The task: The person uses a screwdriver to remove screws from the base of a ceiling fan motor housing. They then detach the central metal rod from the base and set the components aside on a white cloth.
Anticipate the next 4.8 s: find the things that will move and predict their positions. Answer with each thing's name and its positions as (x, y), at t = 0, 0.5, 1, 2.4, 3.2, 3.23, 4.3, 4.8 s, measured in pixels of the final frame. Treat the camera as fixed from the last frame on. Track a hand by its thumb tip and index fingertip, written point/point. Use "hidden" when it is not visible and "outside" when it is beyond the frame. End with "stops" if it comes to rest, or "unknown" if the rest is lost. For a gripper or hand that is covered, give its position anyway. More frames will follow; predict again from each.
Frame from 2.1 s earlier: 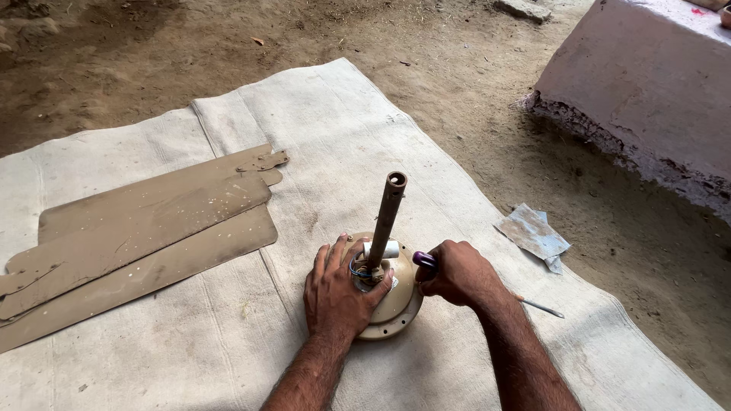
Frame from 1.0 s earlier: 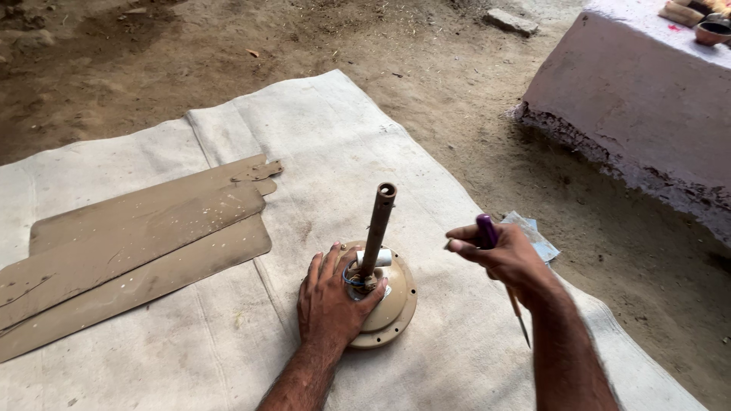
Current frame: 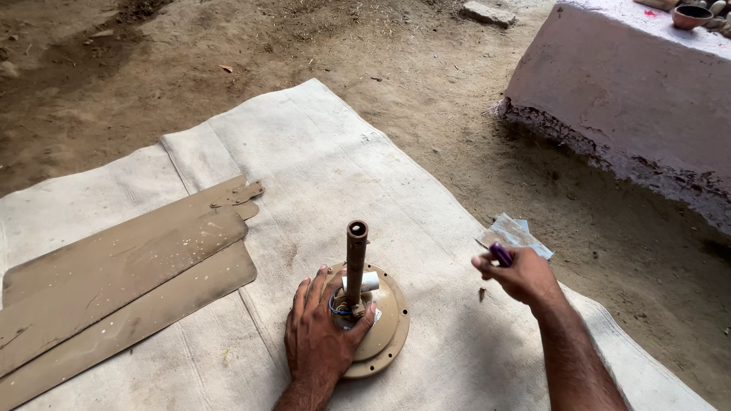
purple-handled screwdriver: (503, 257) (460, 262) (443, 275) (421, 290) (416, 319) (418, 316) (421, 260) (425, 265)
small metal screw: hidden hidden hidden (396, 301) (396, 301) (396, 301) (396, 301) (398, 326)
left hand: (377, 310)/(341, 271) (375, 312)/(343, 273) (375, 329)/(363, 268) (370, 326)/(319, 279) (346, 324)/(341, 276) (347, 325)/(342, 275) (388, 336)/(349, 284) (388, 335)/(350, 283)
right hand: (475, 262)/(484, 270) (435, 273)/(437, 277) (420, 287)/(429, 292) (402, 301)/(417, 312) (401, 343)/(413, 352) (402, 336)/(416, 347) (438, 222)/(422, 219) (429, 223)/(429, 218)

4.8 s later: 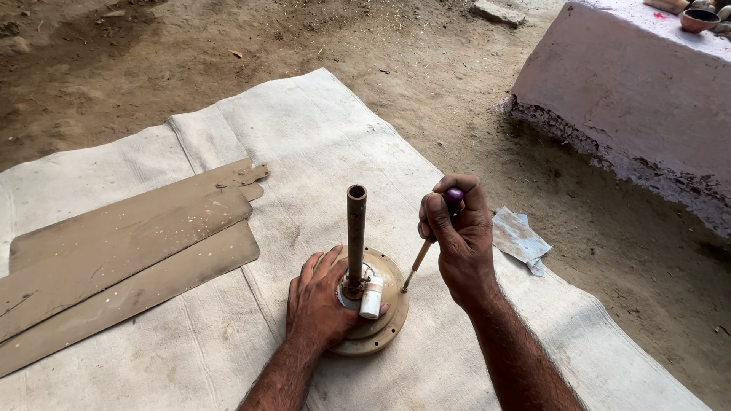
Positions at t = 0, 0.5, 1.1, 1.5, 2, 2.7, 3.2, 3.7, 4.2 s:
purple-handled screwdriver: (428, 241) (428, 242) (420, 255) (424, 261) (429, 256) (431, 264) stops
left hand: (388, 313)/(352, 263) (389, 313)/(352, 262) (387, 312)/(353, 265) (381, 315)/(358, 267) (384, 314)/(358, 267) (379, 310)/(360, 278) stops
right hand: (435, 199)/(434, 195) (434, 200)/(431, 198) (440, 204)/(429, 231) (447, 204)/(448, 237) (459, 205)/(437, 231) (453, 204)/(457, 246) (451, 206)/(467, 243) (448, 208)/(468, 245) (448, 212)/(470, 249)

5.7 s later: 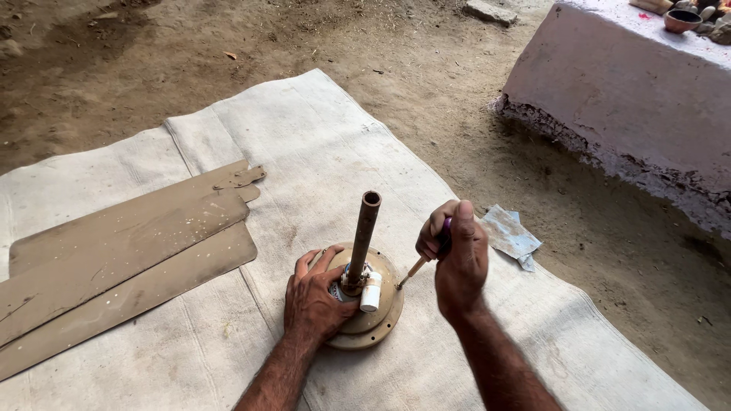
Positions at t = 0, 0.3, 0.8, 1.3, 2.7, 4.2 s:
right hand: (471, 212)/(440, 238) (461, 218)/(446, 251) (431, 206)/(446, 245) (424, 217)/(428, 221) (429, 215)/(435, 246) (443, 206)/(444, 239)

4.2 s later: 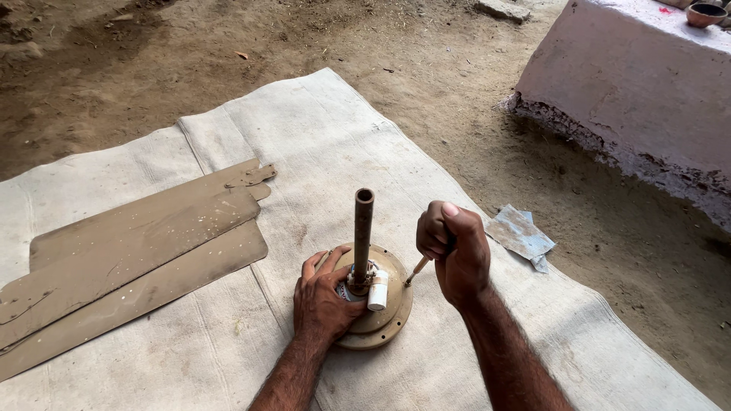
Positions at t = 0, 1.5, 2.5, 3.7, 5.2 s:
right hand: (450, 205)/(451, 238) (462, 208)/(455, 221) (473, 213)/(460, 239) (478, 212)/(454, 233) (460, 205)/(431, 218)

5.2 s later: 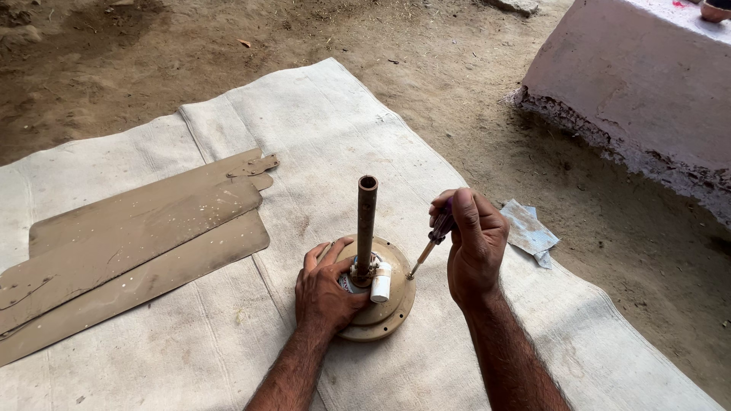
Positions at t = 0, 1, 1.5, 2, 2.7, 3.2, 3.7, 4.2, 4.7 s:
right hand: (467, 196)/(437, 209) (443, 202)/(462, 186) (457, 197)/(470, 176) (444, 202)/(459, 181) (437, 208)/(444, 183) (439, 208)/(445, 186) (436, 209)/(449, 190) (449, 206)/(451, 181) (445, 204)/(452, 178)

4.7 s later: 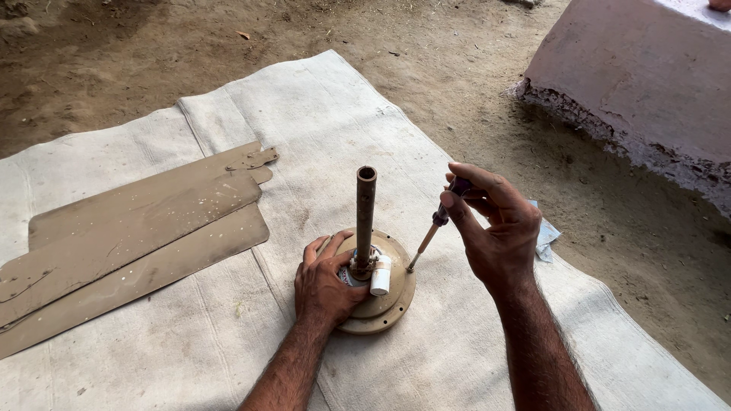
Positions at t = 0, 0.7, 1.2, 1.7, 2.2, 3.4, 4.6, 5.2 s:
small metal screw: (409, 269) (410, 270) (411, 270) (408, 269) (412, 267) (423, 263) stops
right hand: (445, 198)/(452, 171) (428, 203)/(444, 174) (436, 200)/(445, 161) (430, 203)/(454, 179) (443, 192)/(453, 176) (430, 196)/(447, 184) (441, 188)/(460, 180) (432, 193)/(448, 177)

